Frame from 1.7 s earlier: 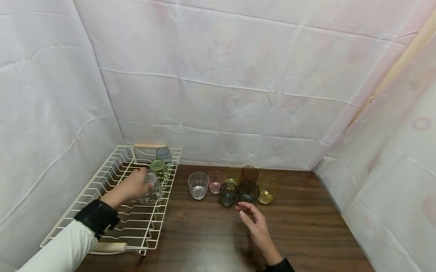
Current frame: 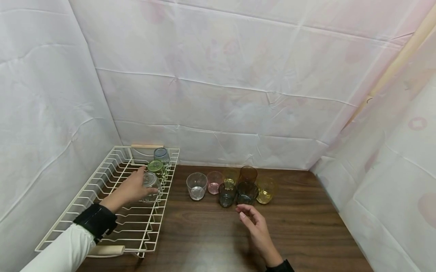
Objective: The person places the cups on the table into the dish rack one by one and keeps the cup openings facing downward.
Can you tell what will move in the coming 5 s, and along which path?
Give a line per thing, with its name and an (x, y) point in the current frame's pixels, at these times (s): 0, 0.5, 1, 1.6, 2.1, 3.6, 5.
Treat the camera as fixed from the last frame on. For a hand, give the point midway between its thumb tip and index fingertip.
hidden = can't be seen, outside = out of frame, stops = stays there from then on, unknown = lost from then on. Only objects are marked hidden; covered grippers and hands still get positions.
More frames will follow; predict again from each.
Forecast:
left hand: (148, 180) (144, 180) (142, 176) (157, 196) (175, 206) (174, 211) (173, 213)
right hand: (238, 212) (238, 212) (236, 204) (243, 191) (244, 190) (245, 193) (254, 195)

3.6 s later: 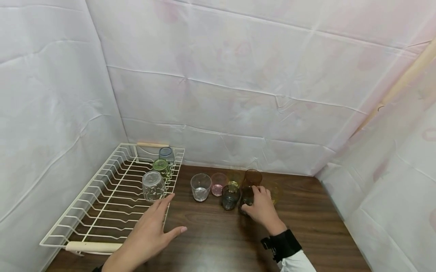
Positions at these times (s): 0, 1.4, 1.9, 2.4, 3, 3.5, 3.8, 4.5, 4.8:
large dark gray glass: (248, 199) (251, 201) (249, 200) (249, 201) (245, 203) (242, 206) (240, 206) (237, 207) (235, 207)
left hand: (178, 212) (177, 214) (177, 215) (186, 216) (231, 209) (240, 201) (238, 200) (234, 201) (231, 200)
right hand: (249, 197) (259, 199) (256, 200) (256, 200) (251, 202) (247, 203) (245, 204) (242, 207) (240, 206)

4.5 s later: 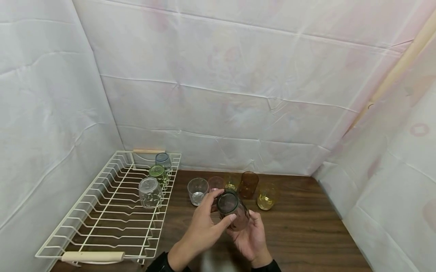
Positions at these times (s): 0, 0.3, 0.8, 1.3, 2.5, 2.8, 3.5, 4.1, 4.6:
large dark gray glass: (233, 209) (231, 209) (215, 205) (180, 198) (145, 206) (144, 205) (140, 206) (137, 207) (143, 213)
left hand: (230, 204) (226, 203) (209, 199) (173, 192) (139, 200) (137, 200) (133, 199) (127, 199) (135, 205)
right hand: (239, 209) (236, 208) (238, 206) (245, 203) (254, 206) stops

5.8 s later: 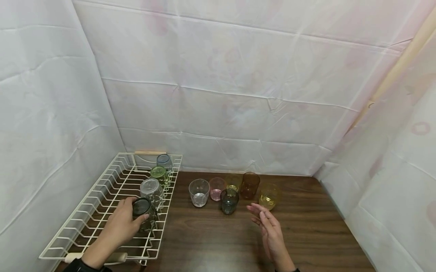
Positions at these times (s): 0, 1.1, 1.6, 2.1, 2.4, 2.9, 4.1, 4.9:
left hand: (139, 208) (139, 209) (140, 208) (140, 207) (138, 204) (148, 205) (192, 235) (192, 235)
right hand: (256, 210) (254, 211) (251, 210) (247, 207) (244, 201) (235, 195) (224, 200) (224, 199)

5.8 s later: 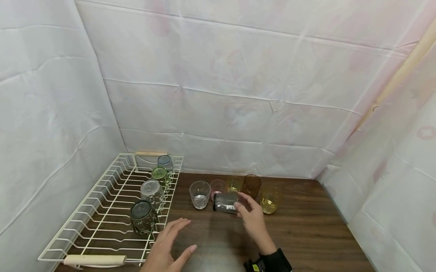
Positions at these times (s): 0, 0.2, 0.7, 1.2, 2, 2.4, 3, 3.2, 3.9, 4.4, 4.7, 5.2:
small smoky gray glass: (226, 202) (226, 204) (229, 205) (223, 209) (219, 215) (216, 216) (198, 217) (185, 218) (145, 228) (132, 231) (131, 232) (129, 236)
left hand: (192, 236) (192, 236) (193, 232) (207, 214) (217, 212) (214, 213) (194, 214) (182, 217) (140, 225) (127, 227) (127, 228) (126, 231)
right hand: (236, 199) (237, 201) (237, 205) (230, 207) (224, 213) (223, 213) (217, 214) (219, 212) (224, 215) (233, 215) (237, 216) (241, 215)

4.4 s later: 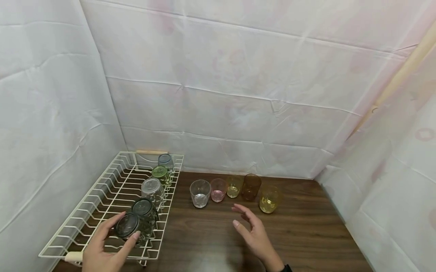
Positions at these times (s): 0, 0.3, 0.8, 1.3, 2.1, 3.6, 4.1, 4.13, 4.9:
small smoky gray glass: (134, 228) (132, 229) (130, 234) (133, 241) (134, 243) (139, 242) stops
left hand: (128, 225) (128, 225) (127, 229) (131, 236) (133, 241) (135, 227) (148, 229) (148, 229) (145, 233)
right hand: (233, 214) (237, 215) (242, 214) (249, 211) (255, 209) (265, 195) (265, 195) (265, 196) (267, 200)

